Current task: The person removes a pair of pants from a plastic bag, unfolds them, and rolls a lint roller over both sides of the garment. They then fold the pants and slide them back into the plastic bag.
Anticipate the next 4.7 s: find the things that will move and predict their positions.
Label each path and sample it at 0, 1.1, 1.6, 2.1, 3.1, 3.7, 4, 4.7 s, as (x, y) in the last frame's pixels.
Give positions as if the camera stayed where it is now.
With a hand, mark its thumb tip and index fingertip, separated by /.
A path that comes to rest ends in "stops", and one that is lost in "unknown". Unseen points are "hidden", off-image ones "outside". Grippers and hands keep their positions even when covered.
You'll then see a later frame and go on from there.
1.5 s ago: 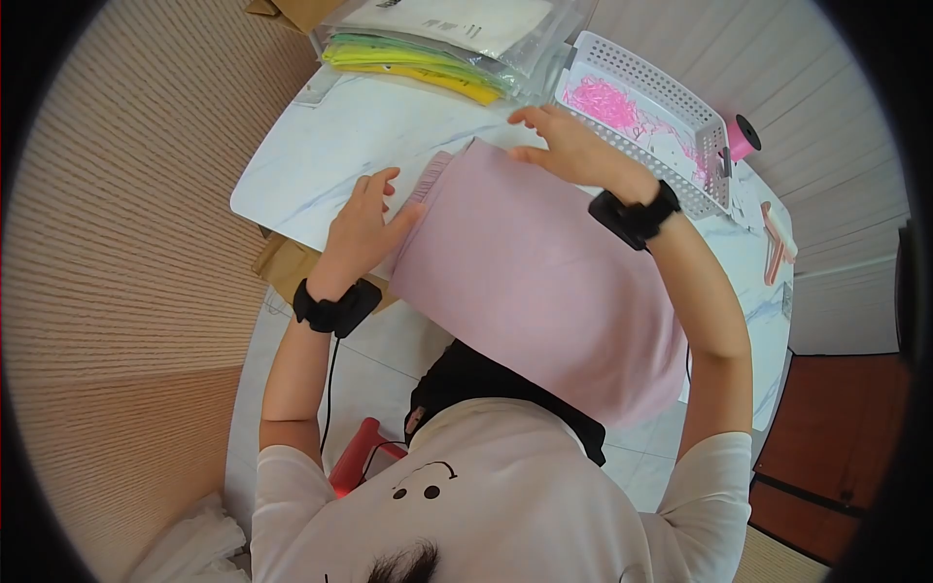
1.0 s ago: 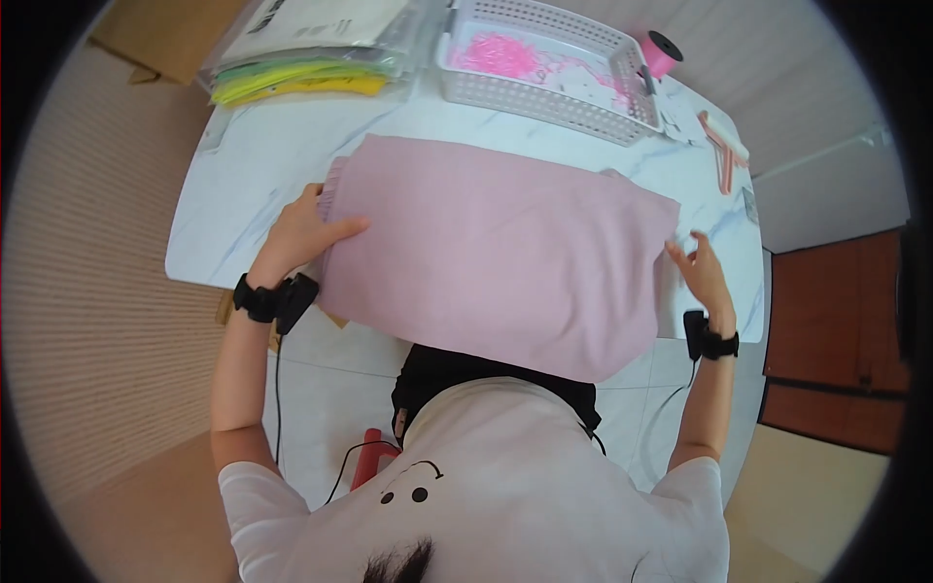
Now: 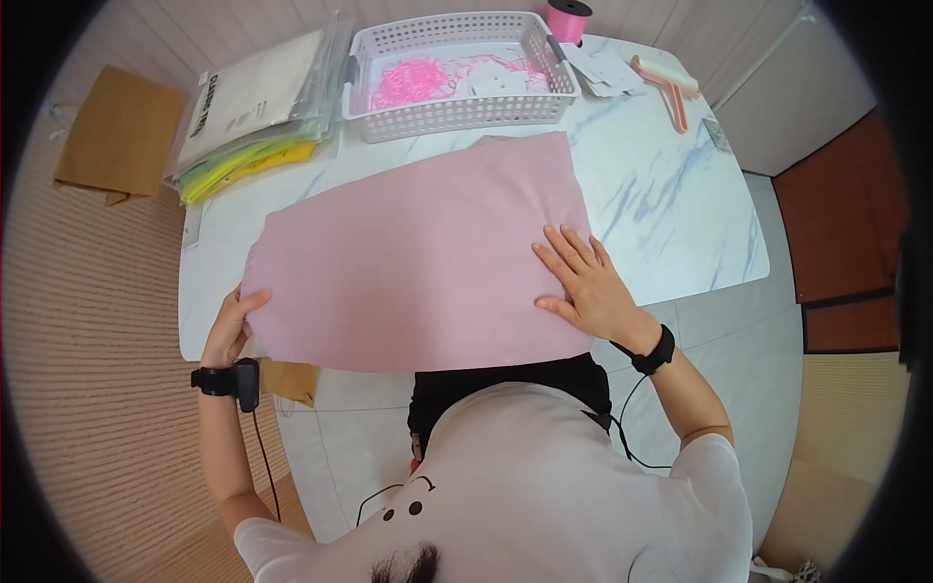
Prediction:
pink pants: (423, 262) (526, 254) (523, 254) (516, 253) (490, 239) (482, 247) (443, 234) (428, 243)
left hand: (265, 287)/(269, 277) (432, 254)/(404, 218) (477, 254)/(467, 245) (470, 267)/(476, 238) (455, 329)/(456, 260) (389, 212)/(391, 182) (214, 228)/(224, 215) (444, 341)/(441, 280)
right hand: (541, 302)/(543, 251) (608, 243)/(592, 225) (600, 238)/(612, 212) (590, 239)/(598, 213) (568, 238)/(587, 202) (515, 151)/(511, 126) (567, 214)/(579, 221) (543, 204)/(559, 217)

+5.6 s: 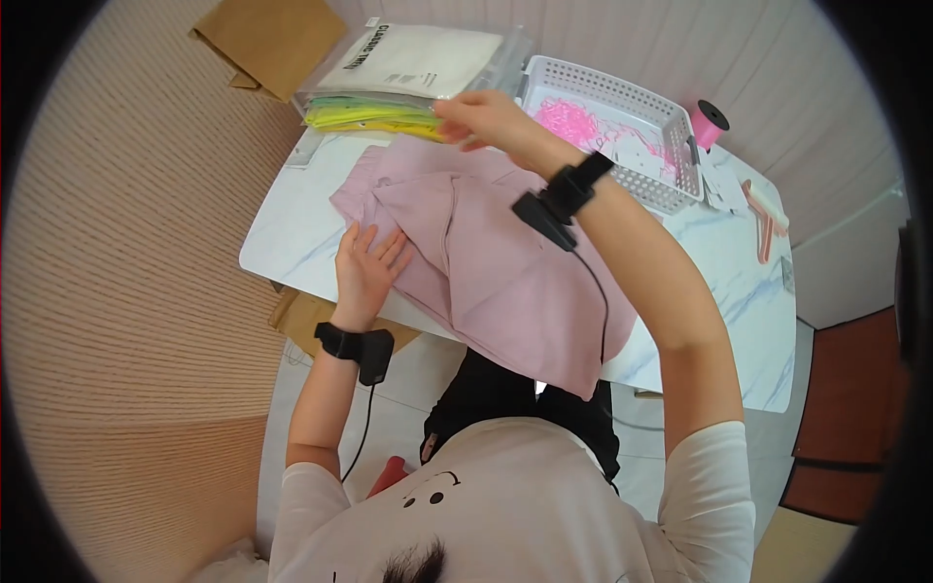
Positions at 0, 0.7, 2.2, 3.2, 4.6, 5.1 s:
pink pants: (488, 262) (497, 254) (470, 241) (465, 246) (462, 236) (460, 238)
left hand: (360, 223)/(378, 220) (402, 219)/(389, 180) (425, 296)/(420, 285) (339, 235)/(332, 195) (357, 243)/(346, 232) (341, 226)/(327, 224)
right hand: (435, 107)/(441, 124) (484, 181)/(489, 170) (431, 146)/(430, 142) (410, 219)/(393, 224) (417, 141)/(415, 129) (409, 137)/(415, 124)

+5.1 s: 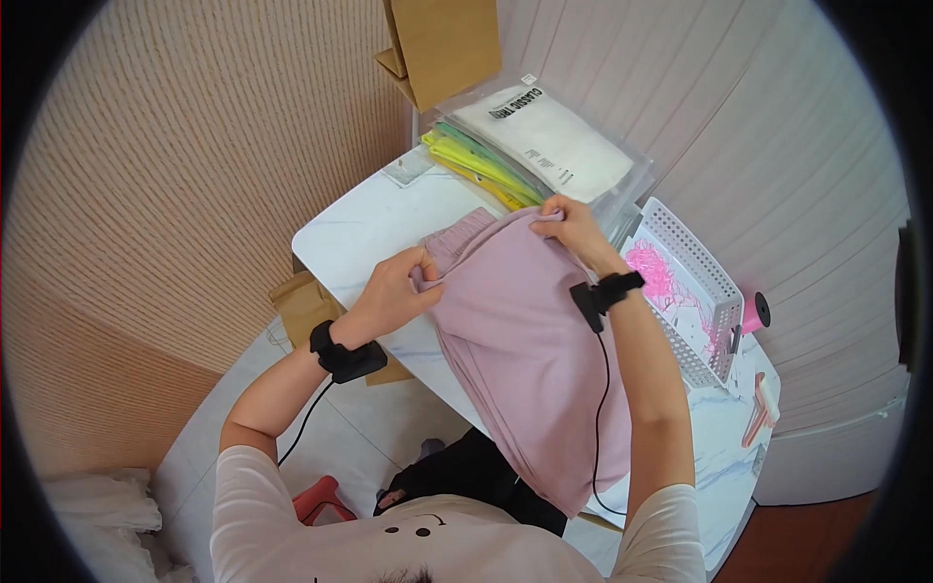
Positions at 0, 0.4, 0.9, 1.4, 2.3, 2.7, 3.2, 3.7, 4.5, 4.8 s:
pink pants: (536, 350) (533, 351) (547, 350) (540, 356) (555, 361) (532, 340) (544, 348) (567, 376) (527, 333) (487, 311)
left hand: (442, 289)/(427, 278) (415, 250)/(405, 241) (437, 253)/(434, 256) (426, 239)/(431, 244) (454, 320)/(492, 308) (424, 252)/(425, 224) (463, 255)/(434, 222) (491, 293)/(505, 250) (512, 355)/(532, 350) (406, 249)/(455, 266)
right hand: (533, 230)/(542, 219) (531, 218)/(538, 206) (440, 301)/(461, 295) (479, 253)/(478, 249) (527, 278)/(508, 260) (526, 215)/(527, 193) (491, 427)/(492, 371) (644, 429)/(678, 404) (644, 276)/(638, 278) (529, 190)/(529, 188)

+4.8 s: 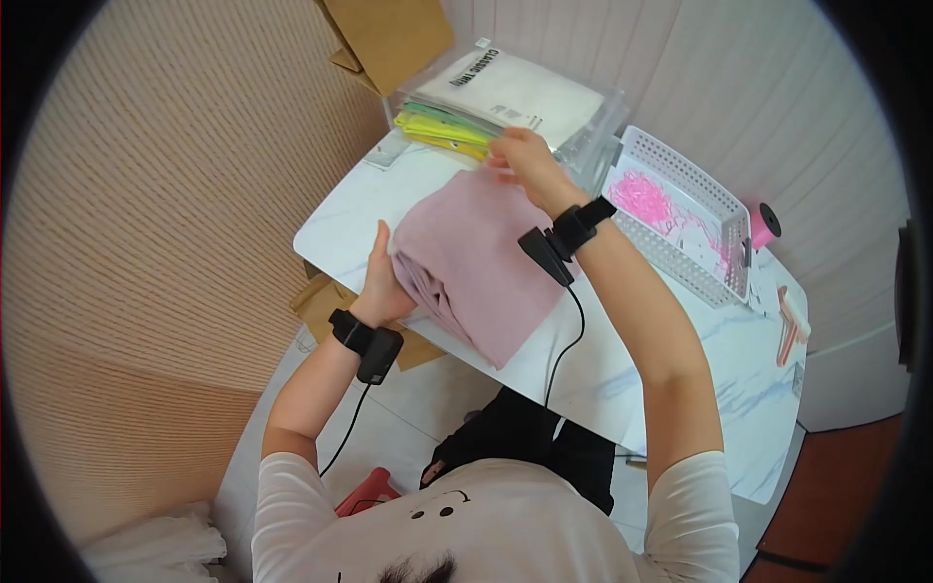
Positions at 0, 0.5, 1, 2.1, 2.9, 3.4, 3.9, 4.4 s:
pink pants: (481, 262) (476, 242) (479, 254) (607, 332) (628, 365) stops
left hand: (389, 219)/(441, 227) (395, 220)/(406, 190) (454, 223)/(441, 216) (600, 407)/(649, 391) (597, 368)/(623, 343) (580, 159)/(569, 136) (580, 166)/(569, 132) (548, 143)/(550, 137)
right hand: (491, 139)/(494, 138) (537, 197)/(542, 176) (543, 222)/(569, 209) (697, 370)/(665, 351) (661, 395)/(679, 358) (664, 398)/(684, 361) (662, 398)/(682, 361) (686, 402)/(721, 380)

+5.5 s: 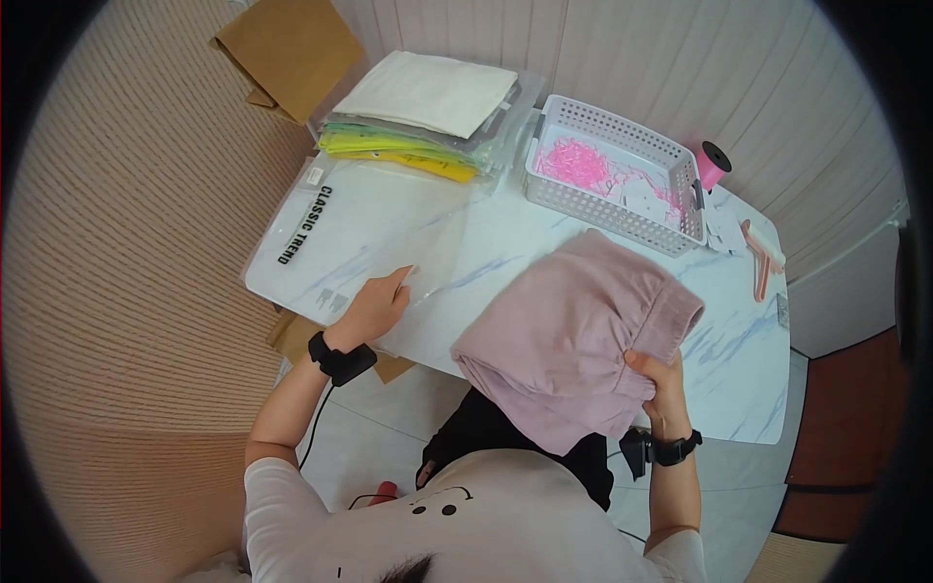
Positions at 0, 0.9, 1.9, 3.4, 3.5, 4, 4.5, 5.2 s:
pink pants: (576, 338) (539, 320) (495, 313) (495, 313) (495, 313) (508, 300) (507, 297) (502, 302)
clear plastic bag printed CLASSIC TREND: (367, 245) (383, 249) (382, 258) (380, 224) (380, 222) (368, 246) stops
left hand: (405, 288)/(412, 267) (444, 298)/(451, 272) (445, 313)/(442, 283) (408, 300)/(421, 268) (399, 298)/(407, 264) (416, 325)/(419, 286) (406, 312)/(410, 271) (464, 277)/(443, 238)
right hand: (631, 355)/(635, 315) (599, 325)/(599, 299) (494, 286)/(472, 269) (461, 253)/(450, 234) (463, 249)/(452, 232) (469, 226)/(473, 218) (463, 349)/(447, 293) (545, 257)/(571, 216)

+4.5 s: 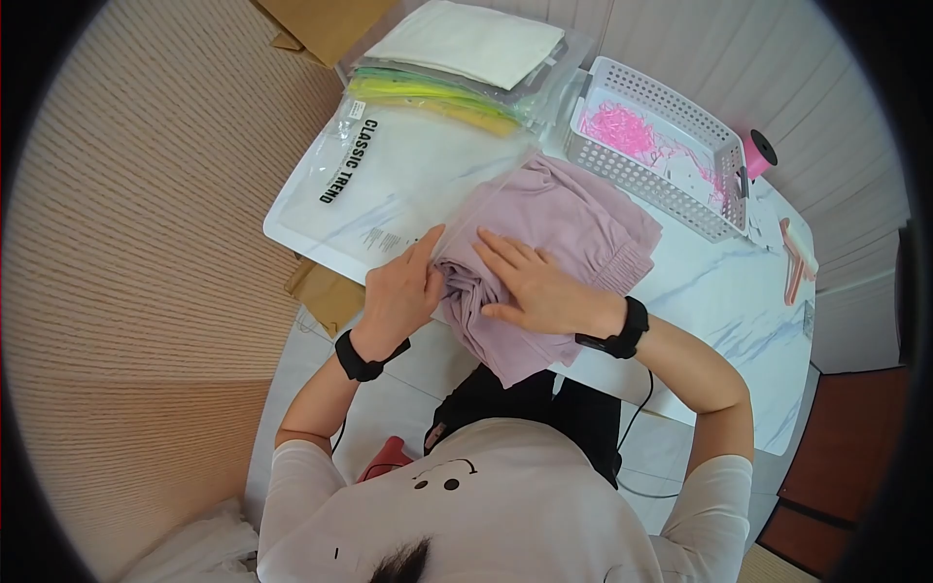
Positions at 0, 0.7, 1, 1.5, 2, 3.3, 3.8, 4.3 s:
pink pants: (542, 262) (534, 266) (525, 266) (517, 276) (513, 282) (493, 281) (490, 268) (496, 272)
clear plastic bag printed CLASSIC TREND: (401, 189) (399, 190) (403, 181) (400, 193) (398, 198) (374, 214) (372, 205) (382, 196)
left hand: (431, 269)/(439, 226) (497, 236)/(478, 192) (486, 195)/(488, 173) (503, 242)/(521, 200) (411, 296)/(407, 249) (398, 309)/(373, 266) (408, 305)/(405, 257) (479, 230)/(472, 201)
right hand: (489, 314)/(478, 252) (584, 224)/(615, 184) (557, 215)/(569, 193) (530, 202)/(549, 176) (523, 178)/(531, 171) (428, 246)/(433, 231) (426, 260)/(411, 238) (532, 235)/(553, 223)

